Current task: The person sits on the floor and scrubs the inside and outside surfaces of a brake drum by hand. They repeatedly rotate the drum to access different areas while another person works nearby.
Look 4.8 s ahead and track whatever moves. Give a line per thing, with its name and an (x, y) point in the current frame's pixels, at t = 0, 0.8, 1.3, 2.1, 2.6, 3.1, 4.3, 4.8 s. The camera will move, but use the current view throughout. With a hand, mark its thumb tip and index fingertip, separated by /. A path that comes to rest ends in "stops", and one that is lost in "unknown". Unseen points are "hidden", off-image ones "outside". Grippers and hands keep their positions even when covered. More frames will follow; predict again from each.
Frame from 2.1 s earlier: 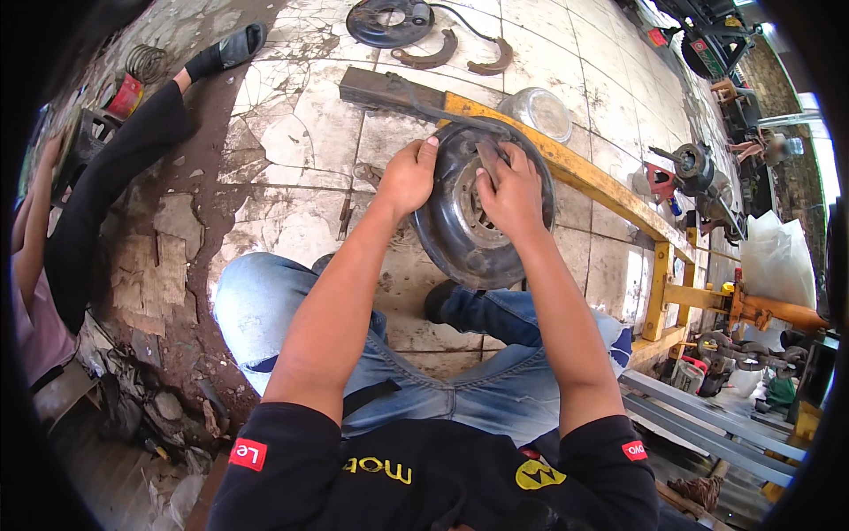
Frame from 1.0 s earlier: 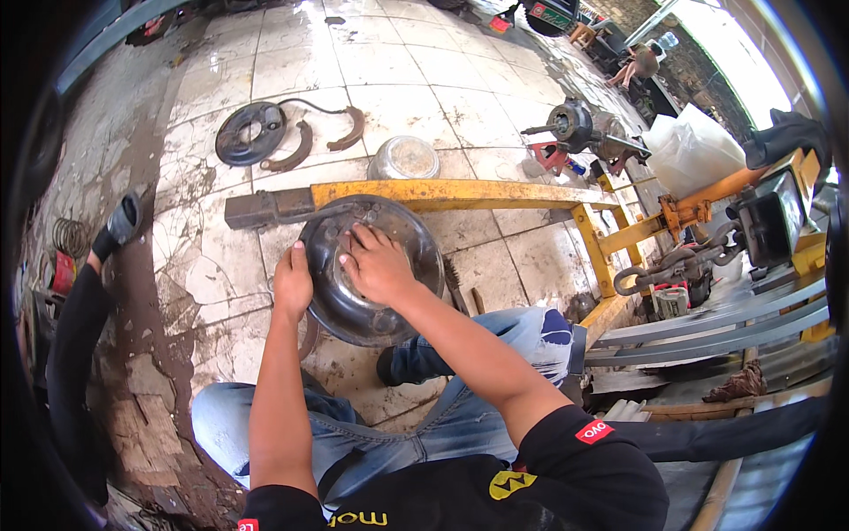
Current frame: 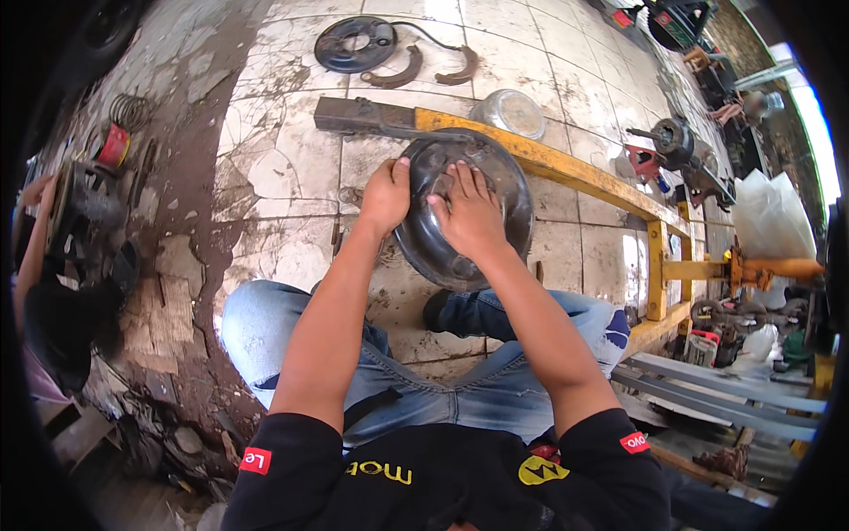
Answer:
round black metal brake plate: (463, 208) (459, 210) (460, 208) (460, 203) (446, 217) (451, 211) stops
piece of sandpaper: (442, 187) (436, 196) (436, 186) (575, 193) hidden hidden hidden hidden
wooden-handled wire brush: (527, 254) (527, 254) (527, 254) (527, 254) (519, 258) (557, 219) (561, 169) (549, 202)
left hand: (403, 157)/(403, 164) (401, 158)/(400, 165) (402, 157)/(399, 165) (398, 151)/(395, 160) (375, 163)/(367, 177) (389, 159)/(383, 172) (393, 158)/(380, 166) (399, 161)/(383, 171)
right hand: (433, 192)/(456, 164) (427, 202)/(449, 170) (434, 192)/(448, 168) (578, 187)/(576, 190) (514, 267)/(526, 268) (549, 240)/(556, 237) (551, 201)/(553, 176) (553, 237)/(556, 207)

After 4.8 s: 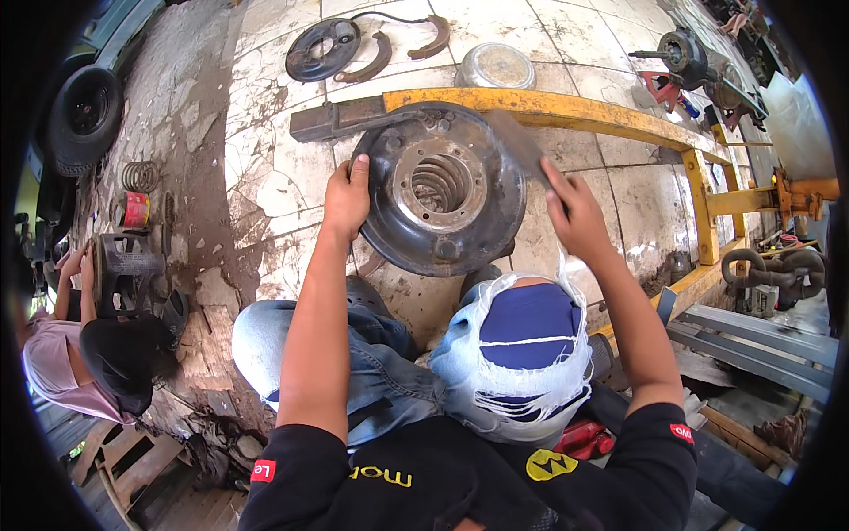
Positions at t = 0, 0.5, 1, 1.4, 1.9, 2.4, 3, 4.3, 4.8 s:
wooden-handled wire brush: (529, 155) (509, 142) (528, 146) (537, 163) (532, 158) (530, 151) (558, 121) (480, 141) (526, 132)
left hand: (364, 156)/(360, 167) (349, 154)/(355, 169) (367, 156)/(369, 168) (369, 152)/(368, 164) (357, 151)/(361, 164) (357, 152)/(362, 164) (361, 151)/(362, 160) (340, 155)/(360, 159) (366, 156)/(366, 163)
right hand: (551, 194)/(544, 159) (538, 183)/(523, 151) (549, 196)/(532, 165) (532, 187)/(541, 177) (518, 187)/(526, 178) (516, 181)/(524, 172) (555, 140)/(563, 141) (490, 170)/(492, 138) (540, 164)/(548, 135)

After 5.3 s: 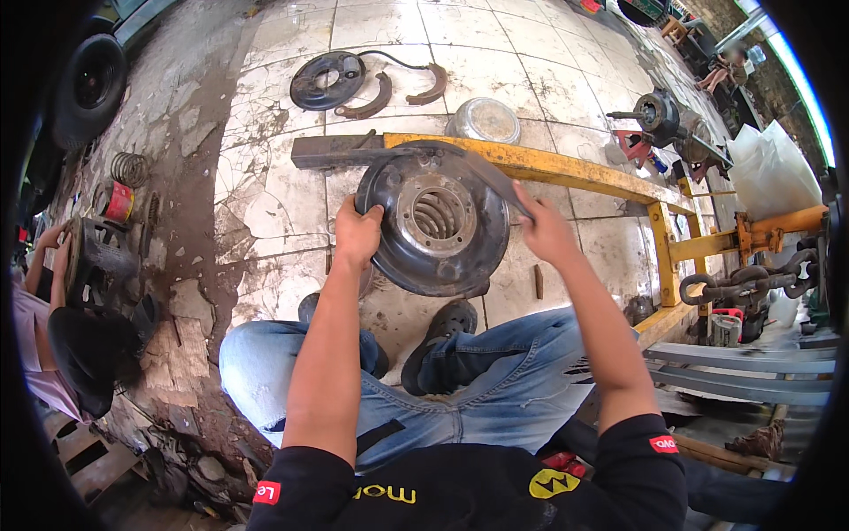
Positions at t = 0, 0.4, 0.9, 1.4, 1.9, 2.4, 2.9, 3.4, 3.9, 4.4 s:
wooden-handled wire brush: (500, 186) (460, 157) (500, 189) (486, 169) (549, 212) (509, 257) hidden hidden hidden hidden
right hand: (521, 219)/(512, 183) (487, 193)/(481, 157) (522, 219)/(516, 183) (512, 207)/(503, 172) (546, 230)/(549, 219) (502, 276)/(515, 265) (461, 281)/(471, 275) (452, 277)/(461, 270) (455, 276)/(463, 270) (550, 197)/(561, 192)

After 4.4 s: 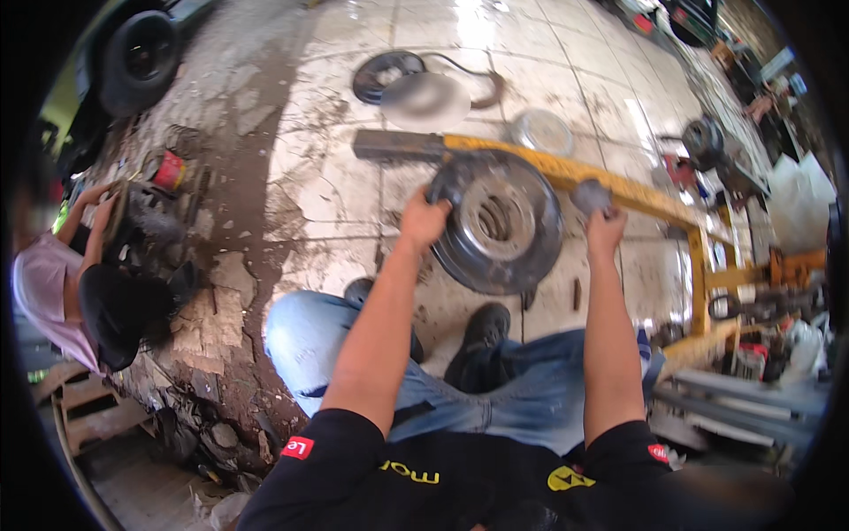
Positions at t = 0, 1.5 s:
piece of sandpaper: (590, 198) (538, 211)
left hand: (453, 201)/(444, 189) (434, 215)/(431, 193)
right hand: (601, 213)/(612, 210) (536, 230)/(543, 209)

